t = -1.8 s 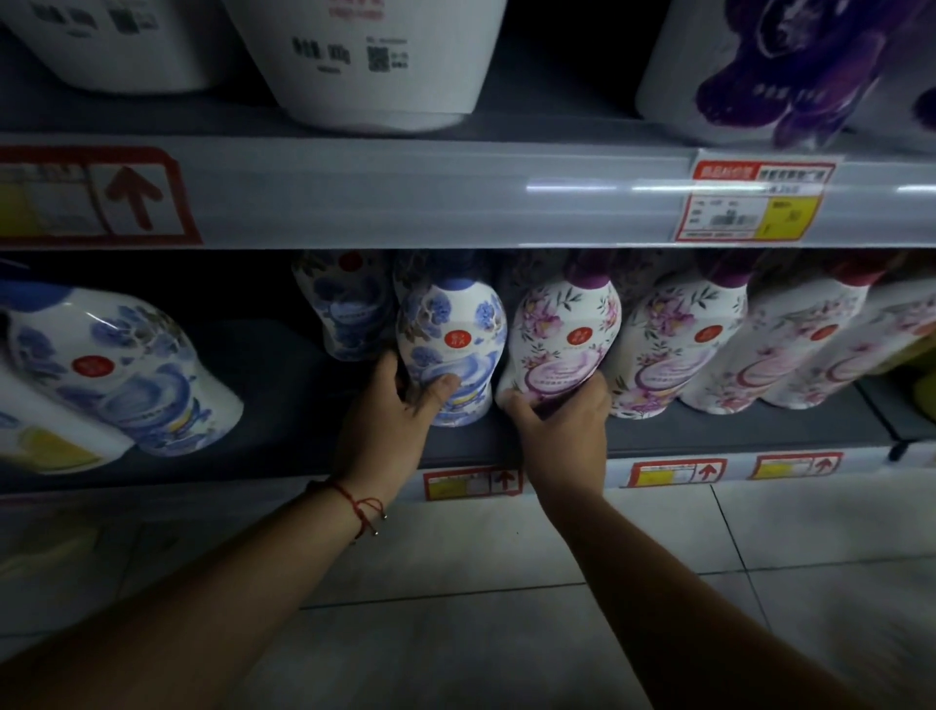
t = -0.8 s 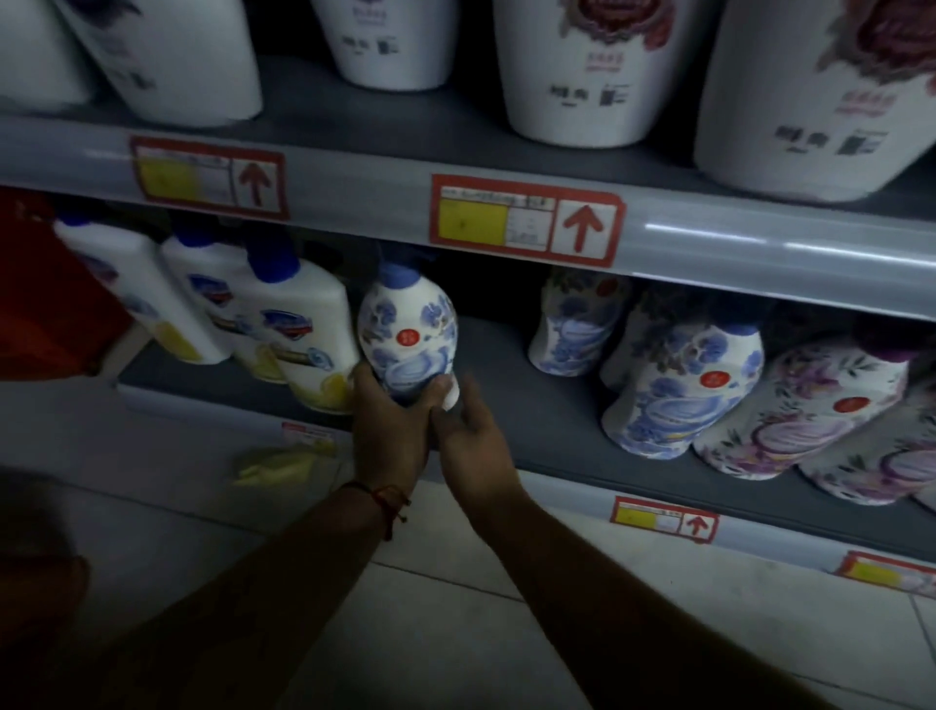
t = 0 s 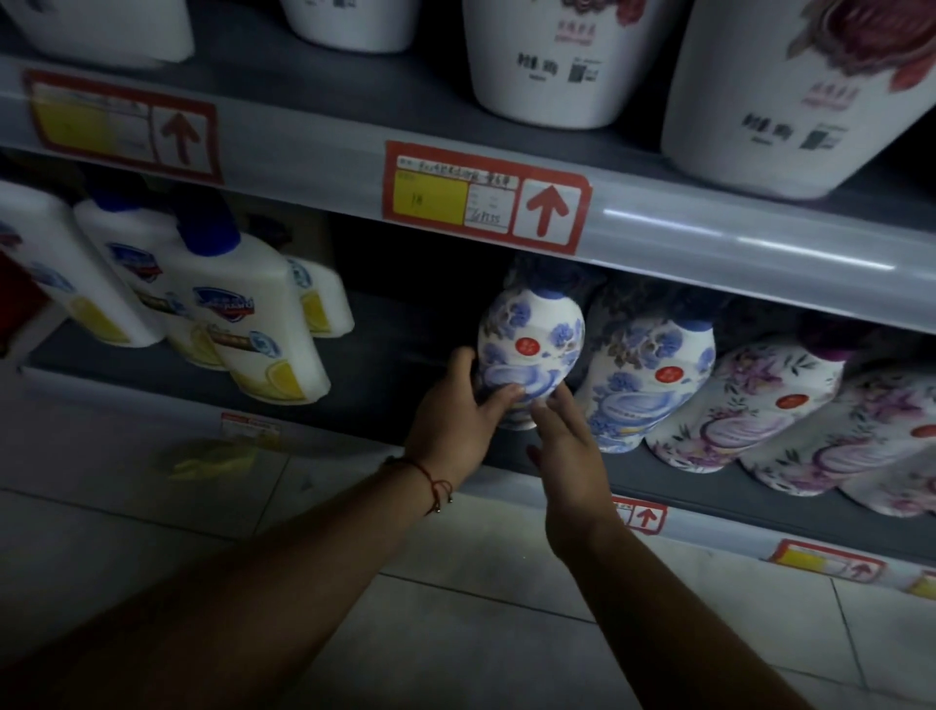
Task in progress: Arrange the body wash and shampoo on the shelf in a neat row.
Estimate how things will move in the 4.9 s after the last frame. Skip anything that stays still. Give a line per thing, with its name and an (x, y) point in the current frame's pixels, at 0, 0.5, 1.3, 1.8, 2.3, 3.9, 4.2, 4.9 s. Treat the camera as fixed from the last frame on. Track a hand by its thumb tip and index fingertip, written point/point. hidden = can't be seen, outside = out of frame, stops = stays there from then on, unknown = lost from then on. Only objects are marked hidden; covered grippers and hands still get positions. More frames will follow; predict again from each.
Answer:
white bottle with blue flowers: (528, 348) (545, 351) (519, 367) stops
Safeguard lemon pump bottle: (249, 315) (249, 315) (249, 315) (269, 317) (308, 316) (298, 295) (221, 296) (221, 296)
Safeguard lemon pump bottle: (146, 275) (146, 275) (146, 275) (171, 269) (194, 272) (135, 276) stops
left hand: (521, 384)/(491, 366) (529, 386)/(507, 354) (174, 333)/(98, 257) (217, 312)/(119, 251) (255, 323)/(136, 279) (290, 344)/(236, 305) (129, 294)/(87, 213) outside
right hand: (532, 395)/(529, 361) (543, 416)/(541, 392) (262, 393)/(298, 290) (243, 367)/(282, 323) (289, 365)/(315, 323) (306, 354)/(321, 341) (255, 320)/(236, 276) (217, 84)/(238, 55)

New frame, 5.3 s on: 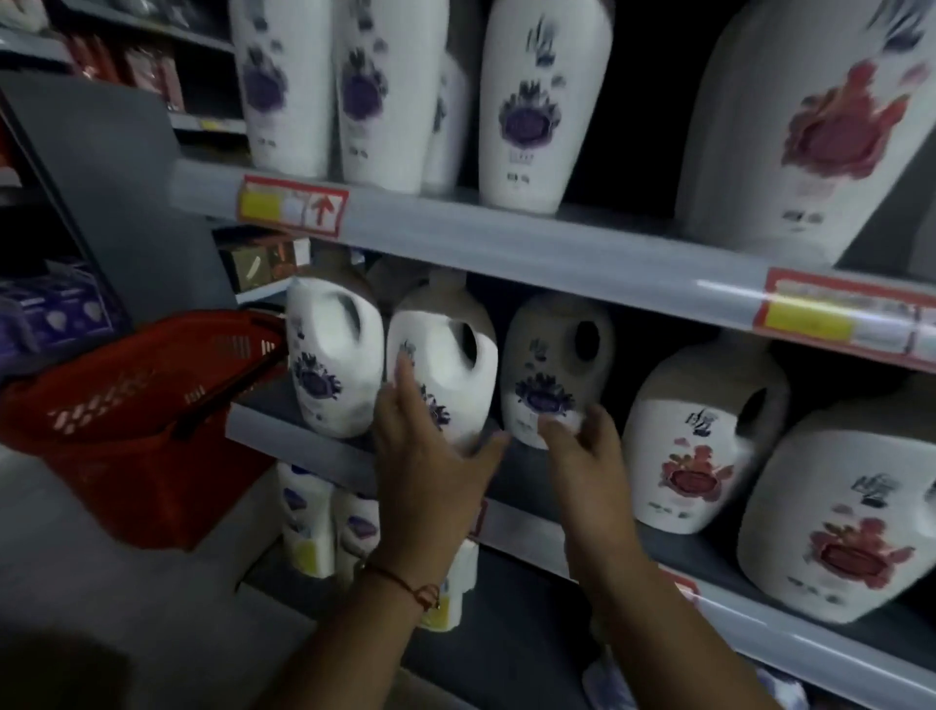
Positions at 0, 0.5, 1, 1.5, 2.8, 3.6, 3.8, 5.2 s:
white jug with purple flower label: (553, 366) (556, 367) (562, 369) (560, 393) (556, 404) (538, 408) stops
white jug with red rose label: (848, 505) (848, 505) (848, 505) (848, 505) (848, 505) (848, 505) (827, 490) (922, 513)
left hand: (505, 431)/(401, 351) (507, 429)/(446, 345) (486, 408)/(465, 365) (477, 402)/(464, 365) (515, 427)/(461, 367) (783, 507)/(765, 477) (865, 573)/(797, 500) (742, 531)/(651, 432)
right hand: (544, 414)/(566, 393) (565, 377)/(564, 382) (585, 383)/(589, 381) (578, 370)/(584, 396) (570, 393)/(559, 427) (868, 523)/(842, 535) (919, 551)/(926, 550) (712, 491)/(704, 459)

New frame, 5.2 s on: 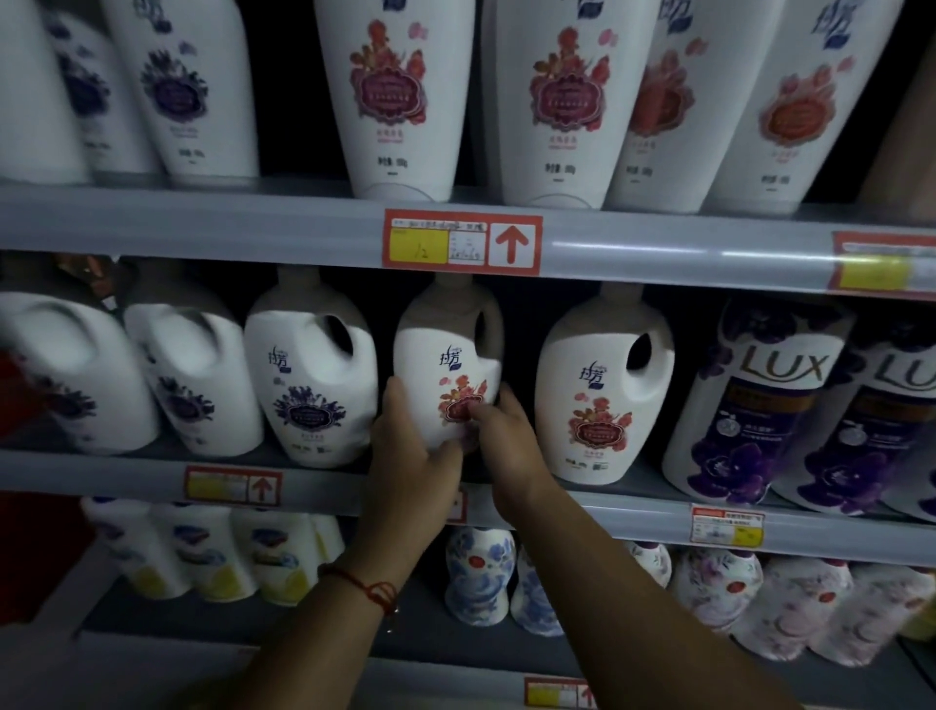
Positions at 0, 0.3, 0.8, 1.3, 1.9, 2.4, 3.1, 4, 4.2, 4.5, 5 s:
white jug with red rose label: (448, 366) (453, 368) (453, 374) (453, 372) (450, 369) (438, 368) (403, 372) stops
white jug with red rose label: (604, 385) (604, 385) (604, 385) (603, 384) (588, 386) (585, 389) (628, 408) hidden hidden hidden hidden
left hand: (469, 435)/(405, 373) (467, 434)/(401, 366) (467, 393)/(405, 373) (475, 376)/(399, 356) (470, 375)/(398, 355) (474, 376)/(396, 354) (924, 591)/(893, 555) outside outside outside outside
right hand: (470, 410)/(470, 385) (469, 428)/(474, 397) (498, 443)/(484, 441) (637, 364)/(634, 382) (623, 374)/(603, 380) (619, 374)/(596, 380) outside outside outside outside outside

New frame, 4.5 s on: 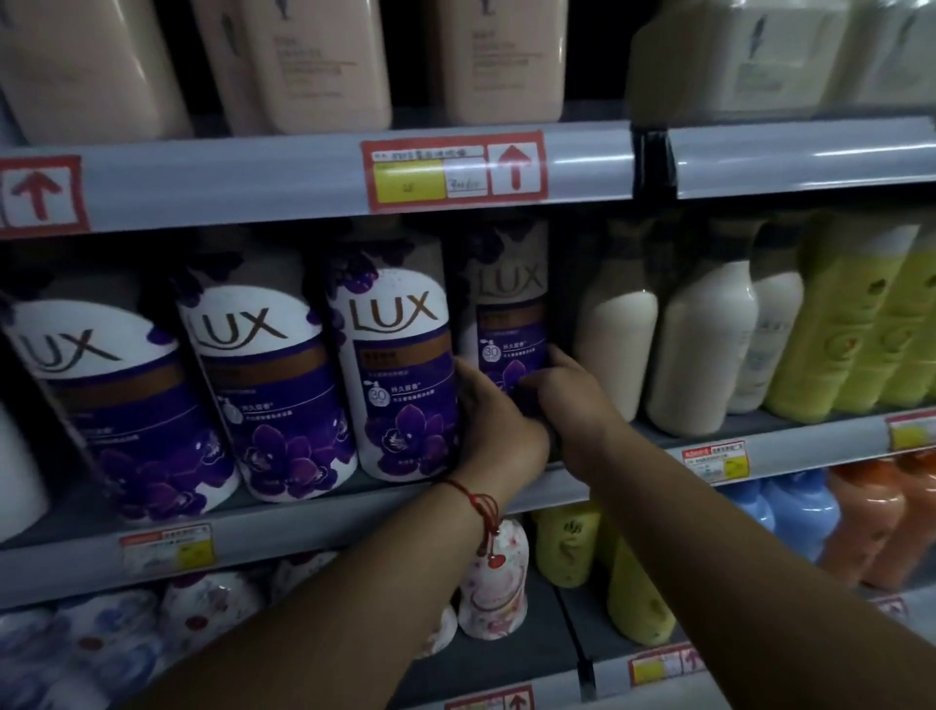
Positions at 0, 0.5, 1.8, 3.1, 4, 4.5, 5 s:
purple LUX bottle: (507, 315) (515, 327) (510, 343) (472, 314) stops
peach pump bottle: (322, 61) (322, 61) (322, 61) (322, 61) (322, 61) (327, 5) outside
left hand: (526, 402)/(451, 349) (542, 445)/(452, 366) (404, 447)/(364, 488) outside outside outside (147, 12)/outside
right hand: (522, 392)/(510, 351) (534, 402)/(521, 367) (503, 426)/(523, 361) outside outside outside outside

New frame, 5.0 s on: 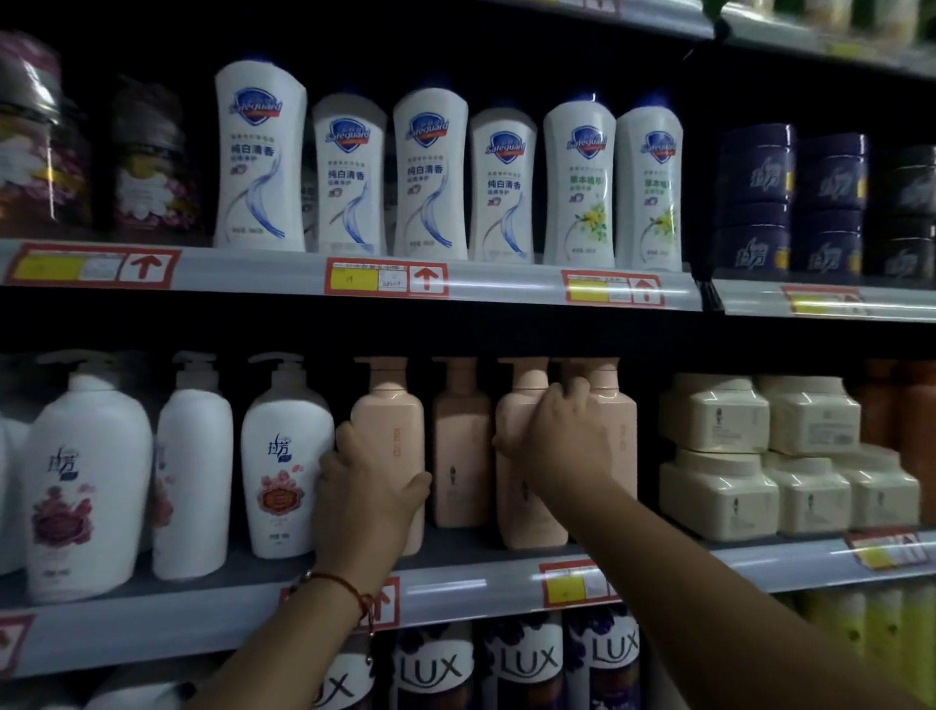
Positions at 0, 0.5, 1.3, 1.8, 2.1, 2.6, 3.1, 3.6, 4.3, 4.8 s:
left hand: (428, 475)/(354, 431) (430, 476)/(351, 431) (429, 475)/(352, 434) (418, 481)/(370, 450) (408, 482)/(369, 441) (409, 486)/(352, 435) stops
right hand: (498, 419)/(550, 392) (449, 380)/(460, 390) (443, 388)/(456, 402) (442, 386)/(465, 377) (442, 386)/(464, 387) (459, 380)/(468, 399) (505, 379)/(529, 388) (512, 379)/(536, 388) (442, 404)/(464, 389) (526, 386)/(531, 405)

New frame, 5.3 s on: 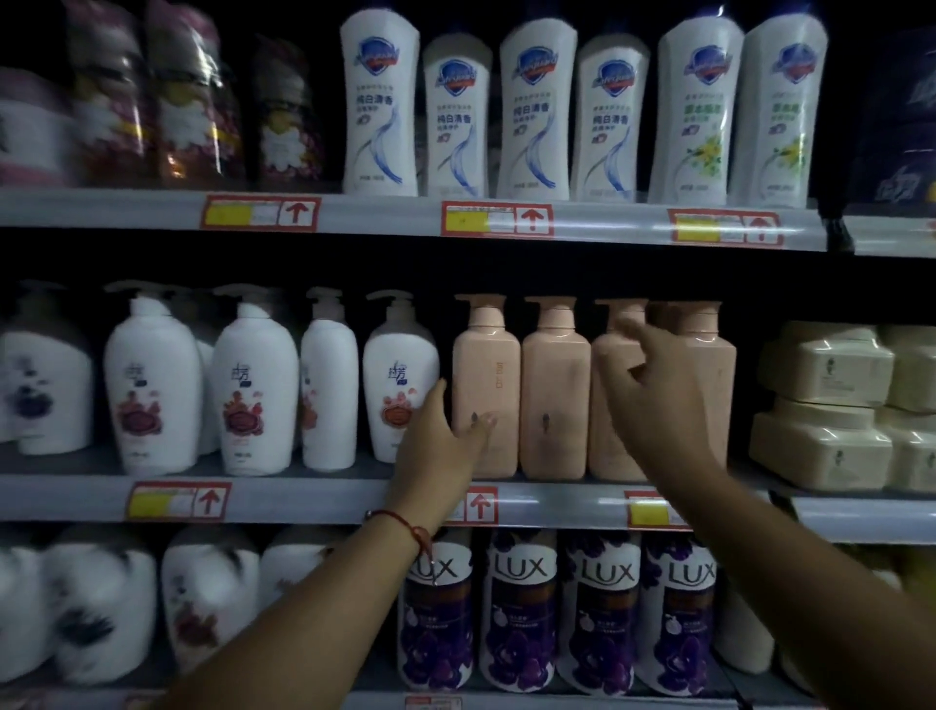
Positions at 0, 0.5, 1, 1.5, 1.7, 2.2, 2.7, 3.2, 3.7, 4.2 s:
white pump bottle with orange flower label: (328, 389) (328, 389) (329, 390) (330, 392) (331, 393) (339, 394) (332, 396) (300, 391) stops
white pump bottle with red rose label: (254, 389) (254, 389) (254, 389) (254, 389) (254, 389) (254, 389) (254, 389) (250, 394) (229, 394) (223, 390)
left hand: (492, 407)/(459, 377) (294, 373)/(276, 340) (315, 392)/(245, 317) (286, 391)/(254, 315) (306, 386)/(284, 308) (281, 395)/(269, 322) (237, 384)/(190, 307) (205, 429)/(97, 350) (190, 428)/(88, 351) (207, 448)/(150, 371)
right hand: (598, 343)/(613, 313) (392, 355)/(419, 340) (313, 355)/(355, 345) (326, 346)/(354, 348) (307, 301)/(342, 323) (321, 299)/(340, 306) (317, 304)/(344, 305) (217, 305)/(273, 321) (215, 307)/(237, 344) (301, 376)/(362, 354)

